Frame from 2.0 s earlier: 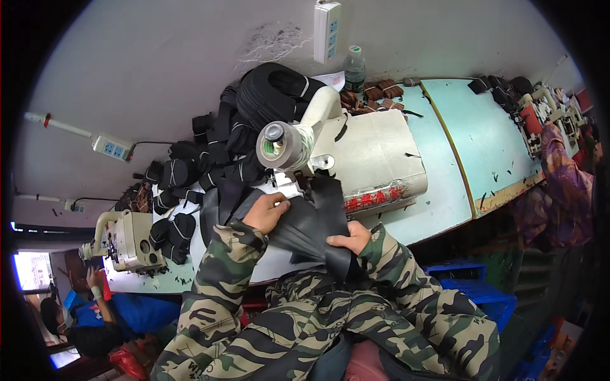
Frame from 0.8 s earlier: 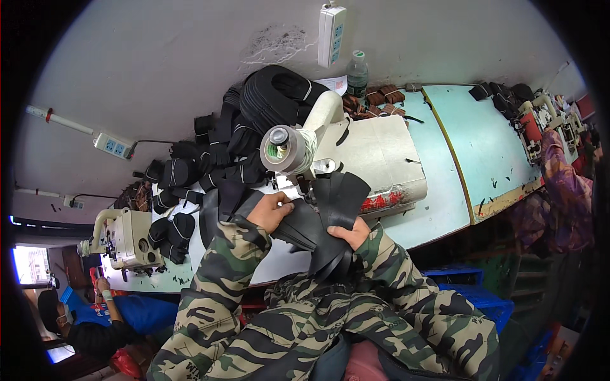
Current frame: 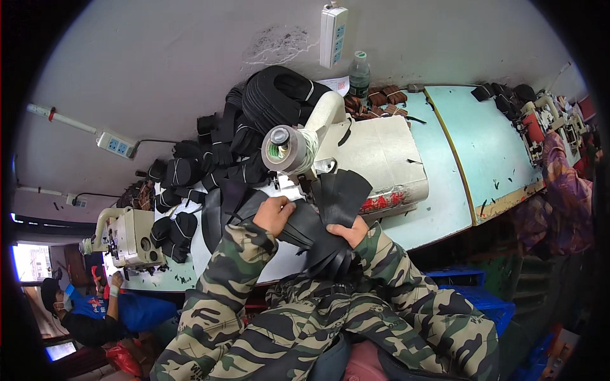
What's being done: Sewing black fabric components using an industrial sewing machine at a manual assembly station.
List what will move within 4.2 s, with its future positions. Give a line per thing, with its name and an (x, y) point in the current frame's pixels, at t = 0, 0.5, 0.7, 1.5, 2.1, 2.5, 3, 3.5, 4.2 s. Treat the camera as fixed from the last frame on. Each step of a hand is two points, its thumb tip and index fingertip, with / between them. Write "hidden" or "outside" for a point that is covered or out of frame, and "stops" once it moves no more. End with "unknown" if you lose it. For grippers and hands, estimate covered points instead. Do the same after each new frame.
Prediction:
left hand: (292, 204)/(288, 207) (299, 200)/(294, 201) (302, 208)/(303, 214) (301, 201)/(303, 204) (292, 207)/(288, 205) (293, 209)/(294, 214) (293, 209)/(297, 212) (296, 199)/(291, 199) (299, 200)/(297, 200)
right hand: (329, 227)/(325, 218) (326, 228)/(324, 213) (330, 234)/(328, 218) (321, 239)/(317, 226) (331, 233)/(330, 218) (331, 233)/(330, 217) (331, 236)/(328, 215) (331, 227)/(329, 211) (329, 234)/(326, 217)

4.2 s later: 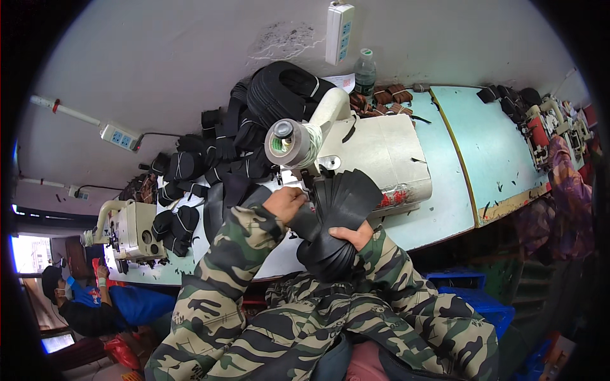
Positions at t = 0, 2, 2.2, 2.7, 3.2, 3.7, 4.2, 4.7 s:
stack of black fabric strips: (332, 221) (279, 224) (287, 220) (287, 220) (278, 222) (260, 226) (258, 238) (258, 238)
curved black fabric strip: hidden hidden hidden hidden hidden hidden (318, 208) (345, 164)
left hand: (304, 196)/(302, 196) (263, 240)/(256, 221) (275, 201)/(273, 194) (279, 170)/(286, 177) (277, 234)/(272, 223) (259, 222)/(261, 217) (297, 194)/(292, 199) (303, 189)/(302, 194)
right hand: (333, 231)/(330, 214) (278, 241)/(280, 247) (299, 255)/(300, 257) (352, 227)/(358, 230) (353, 230)/(362, 237) (323, 245)/(327, 239) (342, 213)/(340, 212) (332, 195)/(345, 182)

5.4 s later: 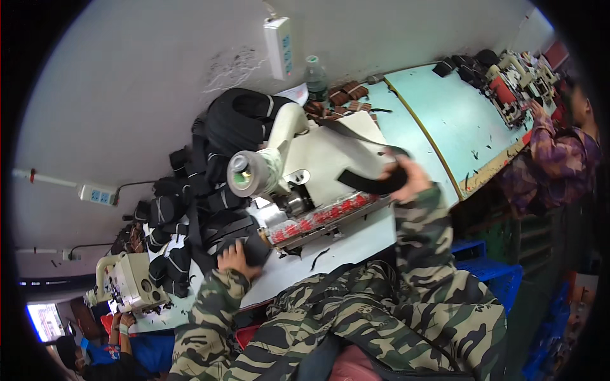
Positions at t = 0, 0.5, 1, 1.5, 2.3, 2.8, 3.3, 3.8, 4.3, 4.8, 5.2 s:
stack of black fabric strips: (252, 250) (247, 258) (251, 262) (238, 266) (263, 240) (264, 234) (272, 253) (273, 257) (263, 235) (272, 243) (281, 249)
curved black fabric strip: (389, 176) (401, 180) (414, 195) stops
curved black fabric strip: hidden hidden hidden hidden (307, 219) (324, 187) (335, 164) hidden hidden hidden hidden
curved black fabric strip: hidden hidden hidden hidden hidden hidden hidden (305, 226) (322, 196) (320, 153) (379, 207)
left hand: (253, 267)/(237, 241) (250, 273)/(236, 263) (252, 275)/(238, 264) (227, 257)/(235, 242) (270, 206)/(274, 207) (272, 192)/(274, 191) (270, 237)/(276, 232) (280, 233)/(282, 237) (273, 201)/(274, 204) (264, 223)/(267, 224) (280, 231)/(285, 231)
right hand: (398, 160)/(385, 154) (410, 193)/(413, 179) (338, 197)/(346, 168) (280, 225)/(289, 205) (322, 224)/(320, 225) (325, 223)/(324, 224) (362, 168)/(357, 152) (320, 227)/(318, 232) (327, 230)/(327, 226) (308, 177)/(304, 161) (344, 233)/(343, 234)

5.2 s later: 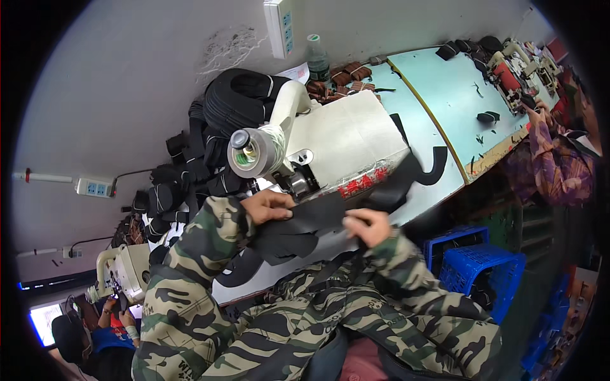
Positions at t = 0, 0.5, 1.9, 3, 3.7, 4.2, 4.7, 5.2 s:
stack of black fabric strips: (289, 233) (266, 220) (300, 260) (272, 250) (258, 221) (259, 257) (311, 252) (314, 249)
curved black fabric strip: (393, 189) (326, 239) (472, 140) (429, 178) (429, 178) hidden hidden hidden
curved black fabric strip: (316, 211) (312, 203) (479, 120) (428, 176) (428, 176) hidden hidden hidden
curved black fabric strip: hidden hidden hidden (312, 215) (317, 152) (429, 165) (411, 175) (420, 180)
left hand: (286, 215)/(291, 214) (275, 193)/(278, 196) (299, 242)/(291, 246) (275, 221)/(275, 226) (273, 181)/(274, 183) (261, 247)/(255, 247) (306, 243)/(299, 244) (309, 256)/(304, 237)
right hand: (354, 216)/(352, 217) (327, 211)/(326, 215) (486, 134)/(486, 120) (331, 213)/(330, 205) (315, 202)/(322, 194) (425, 167)/(424, 151) (416, 189)/(415, 171) (340, 243)/(340, 228)

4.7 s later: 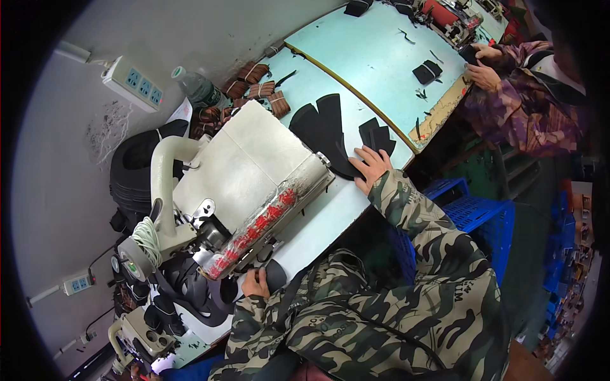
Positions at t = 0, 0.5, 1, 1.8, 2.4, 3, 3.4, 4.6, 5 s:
stack of black fabric strips: (270, 276) (270, 273) (252, 292) (252, 292) (252, 292) (259, 274) (232, 299) (213, 275) (226, 272)
curved black fabric strip: hidden hidden hidden hidden hidden hidden hidden (240, 208) (199, 171)
left hand: (262, 269)/(258, 271) (269, 281)/(258, 264) (189, 250)/(191, 244) (193, 222)/(205, 228) (202, 251)/(199, 248) (253, 292)/(247, 283) (225, 290)/(229, 287) (205, 234)/(209, 238) (210, 247)/(209, 250)
right hand: (359, 179)/(351, 160) (290, 264)/(287, 247) (274, 245)/(283, 245) (286, 236)/(296, 227) (282, 238)/(288, 230) (271, 244)/(284, 240) (247, 280)/(244, 268) (249, 247)/(253, 246) (204, 207)/(205, 200)

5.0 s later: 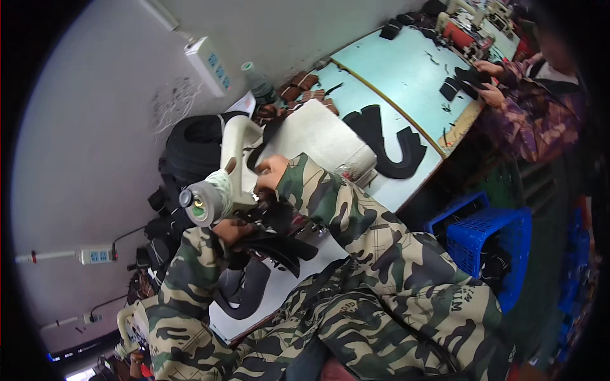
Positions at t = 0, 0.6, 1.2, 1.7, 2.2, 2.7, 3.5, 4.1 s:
stack of black fabric strips: (272, 248) (233, 261) (229, 259) (254, 277) (254, 261) (261, 254) (269, 248) (261, 269)
curved black fabric strip: (262, 148) (386, 167) (400, 173) stops
curved black fabric strip: hidden hidden hidden hidden (281, 228) (299, 197) (273, 148) (307, 258)
left hand: (254, 227)/(251, 233) (223, 226)/(227, 228) (229, 250)/(233, 244) (258, 262)/(265, 259) (254, 237)/(259, 240) (250, 206)/(253, 208) (255, 223)/(256, 219) (262, 243)/(267, 241)
right hand: (258, 184)/(258, 179) (398, 178)/(392, 164) (324, 211)/(326, 193) (283, 253)/(279, 235) (299, 225)/(298, 220) (300, 228)/(304, 229) (276, 174)/(271, 158) (304, 227)/(306, 235)

